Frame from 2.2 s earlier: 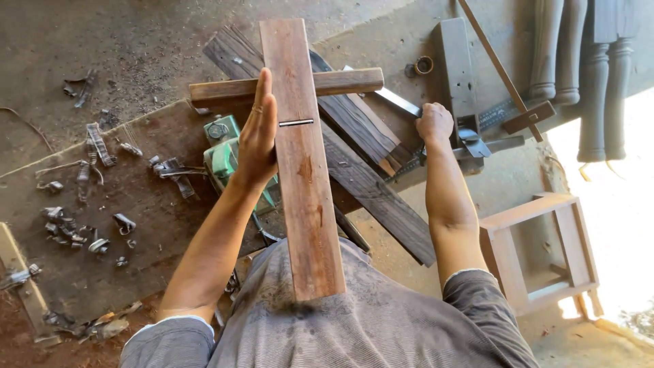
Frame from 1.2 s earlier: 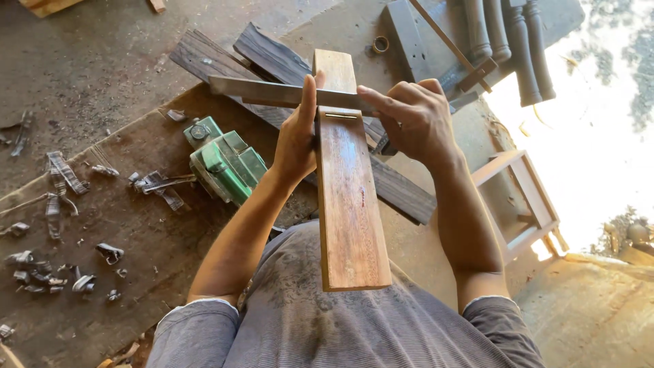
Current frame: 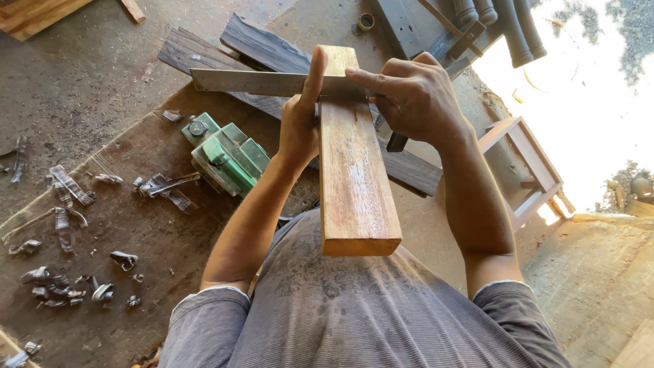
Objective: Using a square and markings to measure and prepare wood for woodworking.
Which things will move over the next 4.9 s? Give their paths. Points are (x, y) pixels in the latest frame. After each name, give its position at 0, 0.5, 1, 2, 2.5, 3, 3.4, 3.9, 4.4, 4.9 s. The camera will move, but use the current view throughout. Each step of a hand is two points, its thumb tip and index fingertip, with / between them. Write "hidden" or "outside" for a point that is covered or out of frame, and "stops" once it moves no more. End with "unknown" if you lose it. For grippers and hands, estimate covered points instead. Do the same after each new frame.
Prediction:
light wooden hand plane with crossbar: (350, 148) (351, 143) (337, 130) (335, 122) (332, 120) (304, 162) (342, 158) (469, 199) (499, 206) (494, 209)
steel try square with black handle: (317, 86) (326, 69) (395, 37) (460, 67) (455, 64) (364, 106) (376, 90) stops
left hand: (344, 110)/(314, 53) (346, 101)/(295, 46) (336, 91)/(317, 49) (325, 93)/(319, 52) (322, 93)/(312, 52) (314, 116)/(313, 81) (346, 157)/(344, 119) (448, 177)/(431, 148) (466, 178)/(490, 188) (464, 183)/(486, 198)
right hand: (369, 96)/(346, 75) (369, 90)/(357, 62) (407, 65)/(407, 28) (463, 116)/(484, 81) (459, 116)/(479, 81) (369, 130)/(378, 114) (394, 187)/(347, 177) (506, 238)/(462, 224) (543, 249)/(510, 226) (528, 246)/(500, 223)

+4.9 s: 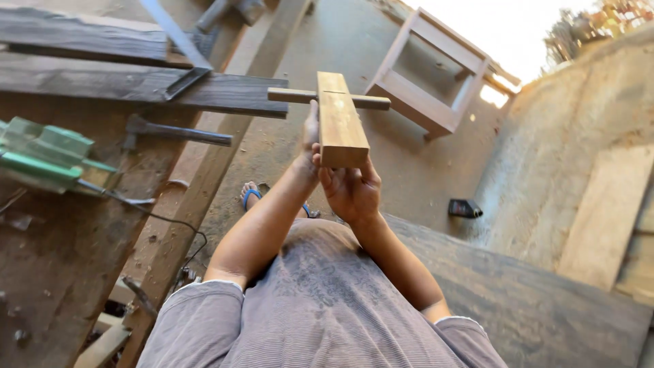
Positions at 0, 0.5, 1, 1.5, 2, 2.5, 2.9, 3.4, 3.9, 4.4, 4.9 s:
light wooden hand plane with crossbar: (339, 118) (367, 96) (372, 90) (374, 90) (375, 90) (373, 87) (376, 87) (380, 90) (312, 91) (255, 84) (223, 70)
left hand: (311, 99)/(348, 103) (336, 82)/(368, 85) (341, 79)/(370, 83) (343, 80)/(369, 83) (344, 80)/(372, 84) (342, 76)/(369, 81) (345, 75)/(372, 80) (351, 78)/(380, 83) (317, 76)/(352, 88) (245, 98)/(278, 96) (211, 78)/(242, 69)
right hand: (367, 149)/(329, 137) (400, 117)/(365, 105) (404, 109)/(373, 97) (407, 107)/(374, 97) (408, 107)/(375, 97) (407, 103)/(374, 92) (408, 103)/(376, 92) (413, 108)/(380, 97) (339, 117)/(310, 108) (306, 174)/(301, 160) (324, 140)/(316, 122)

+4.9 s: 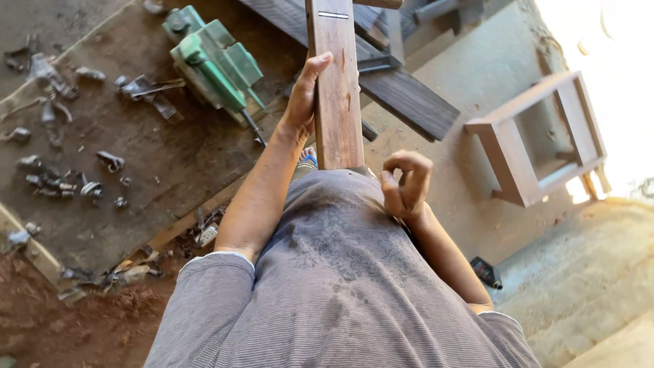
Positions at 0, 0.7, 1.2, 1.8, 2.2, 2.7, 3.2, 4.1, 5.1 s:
light wooden hand plane with crossbar: (335, 56) (290, 33) outside outside outside outside outside outside outside
dark claw hammer: (367, 131) (367, 131) (367, 131) (367, 131) (367, 131) (367, 131) (367, 131) (367, 131) (376, 35)
left hand: (324, 58)/(348, 63) (347, 32)/(323, 12) (349, 50)/(336, 46) (348, 70)/(335, 69) (347, 65)/(334, 65) (346, 62)/(334, 62) (349, 63)/(335, 63) (325, 62)/(309, 51) (337, 36)/(331, 6)
right hand: (388, 168)/(395, 152) (363, 101)/(376, 37) outside outside outside outside outside (404, 38)/(422, 17) (403, 65)/(413, 51)

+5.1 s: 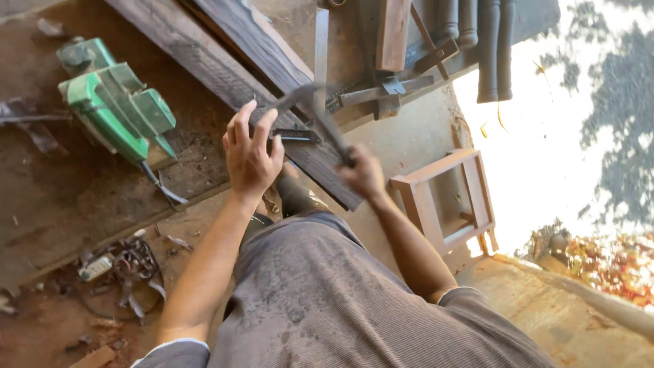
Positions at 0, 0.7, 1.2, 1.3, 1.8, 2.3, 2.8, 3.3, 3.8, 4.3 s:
light wooden hand plane with crossbar: (394, 26) (394, 26) outside outside stops
steel try square with black handle: (320, 72) (320, 72) (320, 72) (320, 72) (320, 72) (320, 72) (384, 31) (351, 53) (295, 55) (295, 55)
dark claw hammer: (322, 118) (517, 51) (529, 50) (529, 50) (529, 50) (529, 50) (529, 50) (529, 50) (529, 50) hidden
long dark striped plank: (225, 82) (225, 82) (225, 82) (225, 82) (225, 82) (271, 90) (275, 86) (258, 82) (220, 82) (152, 165)
wooden marking gauge with long stem: (427, 39) (427, 39) (497, 25) (513, 24) (496, 51) stops
dark wooden hand plane with crossbar: (373, 56) (373, 56) (428, 22) (449, 10) (442, 20) stops
left hand: (275, 141)/(273, 117) (411, 46)/(378, 28) (472, 32)/(447, 6) (483, 32)/(459, 5) (381, 63)/(362, 47) (263, 83)/(237, 73) (289, 103)/(254, 106) (308, 102)/(253, 101) (253, 129)/(224, 94) (117, 250)/(122, 179)
right hand: (339, 164)/(349, 154) (503, 69)/(522, 61) (496, 53)/(523, 34) (502, 51)/(531, 30) (416, 94)/(418, 90) (330, 168)/(351, 136) (390, 76)/(389, 72) (365, 119)/(378, 87) (359, 201)/(342, 150) (290, 237)/(275, 185)

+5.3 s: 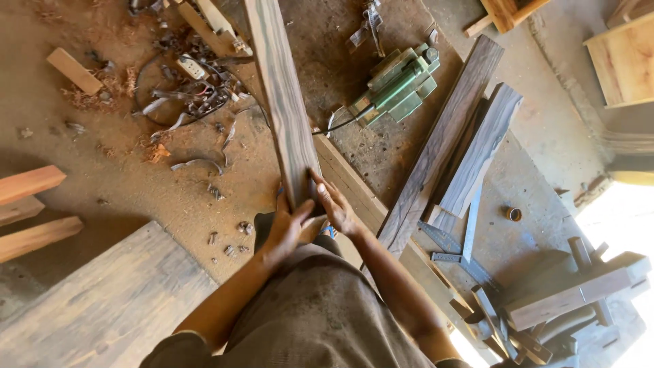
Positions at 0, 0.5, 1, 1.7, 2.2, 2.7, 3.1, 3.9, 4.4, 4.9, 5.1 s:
long dark striped plank: (283, 92) (292, 59) (289, 16) (291, 36) (246, 99) (255, 108) (269, 111) (282, 129) (283, 109) (276, 99) (274, 91)
left hand: (311, 205)/(299, 180) (267, 168)/(322, 129) (219, 125)/(298, 47) (302, 115)/(310, 96) (286, 181)/(301, 170) (282, 179)/(294, 183) (269, 176)/(289, 186) (276, 176)/(282, 189) (301, 184)/(287, 184) stops
right hand: (320, 187)/(317, 168) (359, 228)/(372, 207) (365, 236)/(375, 213) (370, 231)/(397, 211) (371, 231)/(374, 233) (378, 232)/(379, 231) (387, 230)/(390, 223) (389, 226)/(387, 222) (389, 226)/(386, 225) (387, 224)/(384, 223) (384, 223)/(385, 220)

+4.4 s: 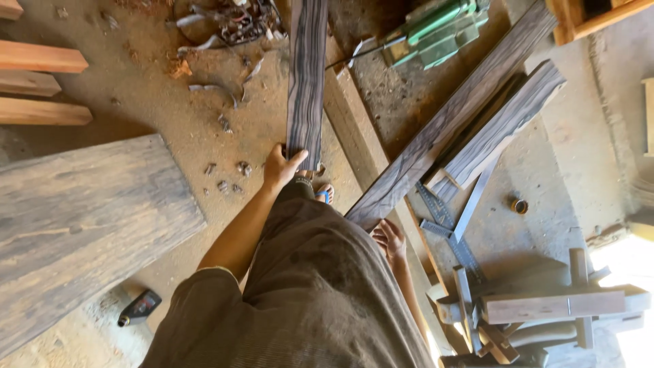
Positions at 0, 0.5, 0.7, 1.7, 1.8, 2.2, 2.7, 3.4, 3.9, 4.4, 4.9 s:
long dark striped plank: (308, 72) (303, 60) (304, 49) outside outside outside (328, 5) outside outside outside outside
left hand: (305, 151)/(290, 147) (302, 151)/(285, 148) (302, 155)/(286, 145) (324, 96)/(300, 53) (326, 103)/(303, 55) (329, 117)/(324, 72) (322, 129)/(289, 69) (315, 16)/(346, 36) outside (354, 2)/(349, 6) (397, 22)/outside
right hand: (383, 221)/(380, 220) (381, 218)/(379, 217) (379, 216)/(380, 214) (380, 204)/(380, 201) (379, 204)/(378, 201) (378, 203)/(375, 202) (376, 203)/(375, 201) stops

